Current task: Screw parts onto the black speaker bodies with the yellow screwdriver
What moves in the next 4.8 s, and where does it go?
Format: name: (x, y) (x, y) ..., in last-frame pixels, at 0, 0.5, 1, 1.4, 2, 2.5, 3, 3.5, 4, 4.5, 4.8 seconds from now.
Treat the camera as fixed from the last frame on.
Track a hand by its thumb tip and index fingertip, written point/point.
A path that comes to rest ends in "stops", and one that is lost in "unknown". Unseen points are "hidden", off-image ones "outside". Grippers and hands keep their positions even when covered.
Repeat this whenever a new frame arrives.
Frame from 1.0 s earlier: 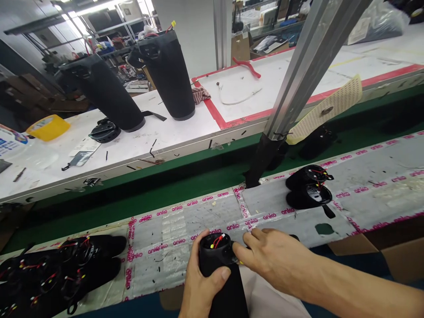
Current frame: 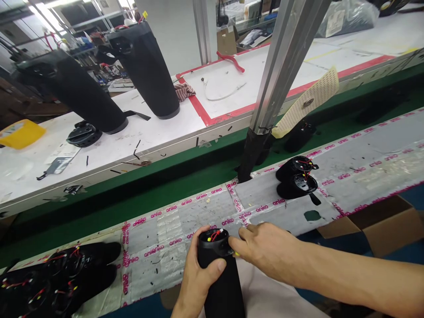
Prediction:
black cylindrical speaker body: (221, 274) (217, 274) (217, 276) (217, 279) (217, 279) (213, 270) (207, 259) (208, 276) (209, 278) stops
yellow and black hand tool: (235, 254) (234, 239) (232, 249) (234, 252) (230, 253) (243, 243) (229, 246) (230, 252) (228, 255) (228, 260) (226, 260)
left hand: (223, 257)/(209, 227) (208, 252)/(203, 227) (212, 256)/(205, 226) (215, 259)/(205, 228) (215, 257)/(205, 230) (189, 251)/(198, 227) (183, 242)/(184, 227) (207, 253)/(199, 231) (213, 259)/(194, 230) (215, 262)/(194, 233) (216, 260)/(194, 234)
right hand: (250, 246)/(238, 247) (233, 242)/(230, 239) (234, 243)/(234, 245) (238, 245)/(236, 250) (233, 251)/(233, 250) (227, 238)/(230, 239) (221, 267)/(222, 244) (231, 253)/(223, 254) (235, 251)/(229, 255) (256, 259)/(237, 259) (250, 259)/(237, 265)

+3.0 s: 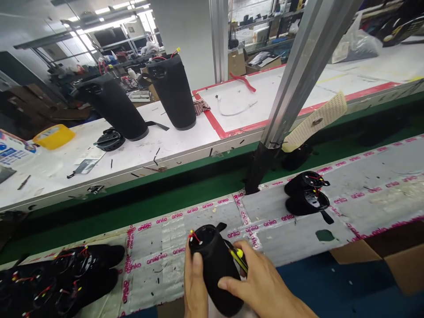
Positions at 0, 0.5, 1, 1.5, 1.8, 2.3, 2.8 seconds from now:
black cylindrical speaker body: (216, 269) (218, 288) (218, 290) (219, 291) (219, 293) (211, 294) (208, 298)
yellow and black hand tool: (238, 259) (240, 264) (238, 267) (238, 273) (235, 273) (244, 245) (260, 244)
left hand: (193, 249)/(193, 234) (218, 262)/(208, 240) (224, 270)/(203, 238) (225, 274)/(203, 241) (226, 272)/(203, 243) (214, 267)/(201, 241) (219, 280)/(207, 240)
right hand: (230, 280)/(231, 256) (241, 266)/(233, 265) (245, 264)/(239, 268) (267, 275)/(247, 274) (261, 274)/(247, 280) (240, 249)/(235, 244) (254, 255)/(241, 258)

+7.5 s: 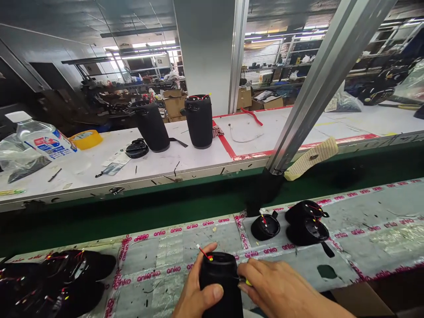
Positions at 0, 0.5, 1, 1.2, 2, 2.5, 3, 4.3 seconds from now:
black cylindrical speaker body: (221, 285) (217, 290) (219, 292) (223, 293) (221, 291) (219, 290) (217, 288) (218, 296)
yellow and black hand tool: (246, 281) (247, 279) (241, 283) (244, 286) (269, 260) (245, 274) (239, 276) (239, 286)
left hand: (217, 289)/(217, 246) (199, 260)/(217, 249) (202, 264)/(218, 248) (210, 275)/(223, 250) (205, 264)/(218, 246) (213, 276)/(220, 251) (222, 281)/(213, 244) (229, 289)/(211, 251)
right hand: (249, 282)/(240, 282) (248, 283)/(241, 283) (252, 284)/(246, 288) (266, 289)/(252, 292) (258, 257)/(250, 260) (250, 285)/(235, 266) (245, 280)/(236, 278) (262, 292)/(245, 293)

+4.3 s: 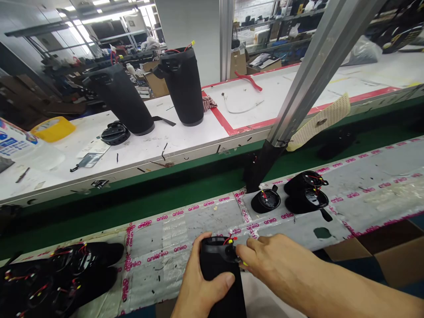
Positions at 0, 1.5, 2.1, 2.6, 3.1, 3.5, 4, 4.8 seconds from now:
black cylindrical speaker body: (222, 277) (223, 278) (226, 277) (223, 278) (223, 279) (224, 278) (223, 276) (214, 274)
yellow and black hand tool: (243, 263) (242, 264) (250, 264) (248, 266) (246, 266) (245, 265) (254, 259) (233, 265)
left hand: (233, 272)/(212, 234) (231, 277)/(217, 234) (230, 277)/(219, 231) (230, 279)/(216, 231) (232, 277)/(216, 231) (235, 273)/(215, 233) (221, 256)/(216, 231) (217, 260)/(196, 232)
right hand: (266, 265)/(249, 270) (264, 262)/(251, 268) (249, 261)/(252, 266) (249, 266)/(248, 267) unknown

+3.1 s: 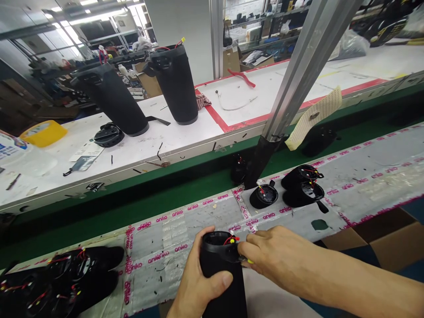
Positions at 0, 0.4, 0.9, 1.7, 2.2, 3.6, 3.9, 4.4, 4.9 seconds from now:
black cylindrical speaker body: (223, 275) (223, 274) (223, 272) (214, 271) (212, 272) (212, 271) (212, 262) (213, 271) (214, 273)
yellow and black hand tool: (246, 260) (244, 260) (253, 253) (233, 261) (232, 264) (244, 269) (243, 261) (232, 262) (232, 264)
left hand: (231, 272)/(215, 228) (234, 268)/(213, 230) (220, 252)/(214, 228) (216, 256)/(195, 230) (215, 255)/(192, 236) (181, 240)/(193, 226) (183, 242)/(195, 223) (216, 255)/(191, 232) (216, 254)/(192, 234)

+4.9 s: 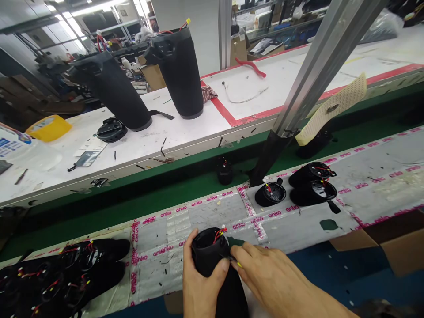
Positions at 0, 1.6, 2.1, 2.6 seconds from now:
black cylindrical speaker body: (219, 272) hidden (218, 272) (218, 262)
right hand: (246, 263)/(237, 266) (231, 269)/(229, 253) (233, 280)/(225, 249) (234, 289)/(227, 246)

